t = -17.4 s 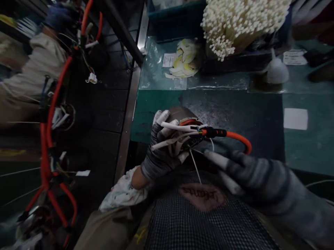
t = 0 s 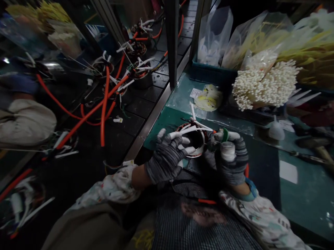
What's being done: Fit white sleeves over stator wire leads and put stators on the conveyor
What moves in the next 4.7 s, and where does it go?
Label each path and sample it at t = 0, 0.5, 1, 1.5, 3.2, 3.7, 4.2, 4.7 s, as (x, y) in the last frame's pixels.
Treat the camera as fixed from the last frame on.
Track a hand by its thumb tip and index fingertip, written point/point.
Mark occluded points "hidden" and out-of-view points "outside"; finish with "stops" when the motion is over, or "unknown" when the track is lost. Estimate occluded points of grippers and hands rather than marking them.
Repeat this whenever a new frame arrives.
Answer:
stator with orange cable and white sleeves: (191, 141) (189, 140) (190, 155) (202, 155) (214, 153) (201, 139) (196, 135) (197, 135)
left hand: (184, 157)/(194, 149) (177, 131)/(181, 122) (185, 169)/(190, 139) (198, 171)/(210, 144) (213, 169)/(217, 139) (199, 154)/(203, 121) (195, 147)/(197, 143) (192, 149)/(197, 143)
right hand: (220, 142)/(216, 137) (182, 145)/(181, 140) (188, 172)/(181, 165) (201, 165)/(209, 141) (213, 165)/(215, 143) (204, 143)/(200, 133) (265, 112)/(271, 107) (283, 106)/(296, 112)

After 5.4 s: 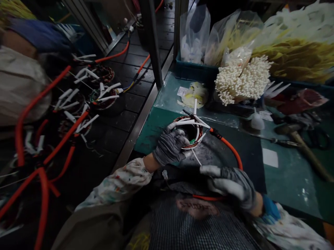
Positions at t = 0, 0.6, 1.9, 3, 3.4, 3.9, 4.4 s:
thin white cable tie: (196, 157) (194, 137) hidden (205, 124) stops
thin white cable tie: hidden hidden hidden hidden (204, 152) (191, 154) (194, 143)
left hand: (190, 149)/(187, 144) (192, 148)/(187, 145) (184, 146)/(185, 143) (188, 149)/(185, 142) stops
right hand: (208, 177)/(199, 170) (193, 133)/(186, 136) (196, 120)/(199, 108) (243, 102)/(245, 107) (224, 149)/(231, 155) (197, 162)/(192, 154) (192, 135)/(185, 135)

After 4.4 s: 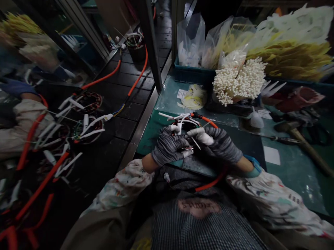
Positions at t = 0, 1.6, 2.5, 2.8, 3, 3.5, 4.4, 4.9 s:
stator with orange cable and white sleeves: (187, 135) (188, 134) (194, 148) (202, 152) (209, 150) (214, 142) (188, 132) (102, 70)
small white squeeze bottle: (256, 120) hidden (212, 171) (227, 169) (228, 166) (232, 150) hidden hidden
thin white cable tie: (196, 143) hidden (203, 185) (209, 182) (217, 178) (228, 167) (176, 147) hidden
left hand: (189, 149)/(187, 146) (187, 126)/(183, 120) (190, 164)/(195, 147) (207, 156)/(206, 141) (217, 146)/(218, 134) (228, 126)/(223, 123) (178, 127)/(182, 115) unknown

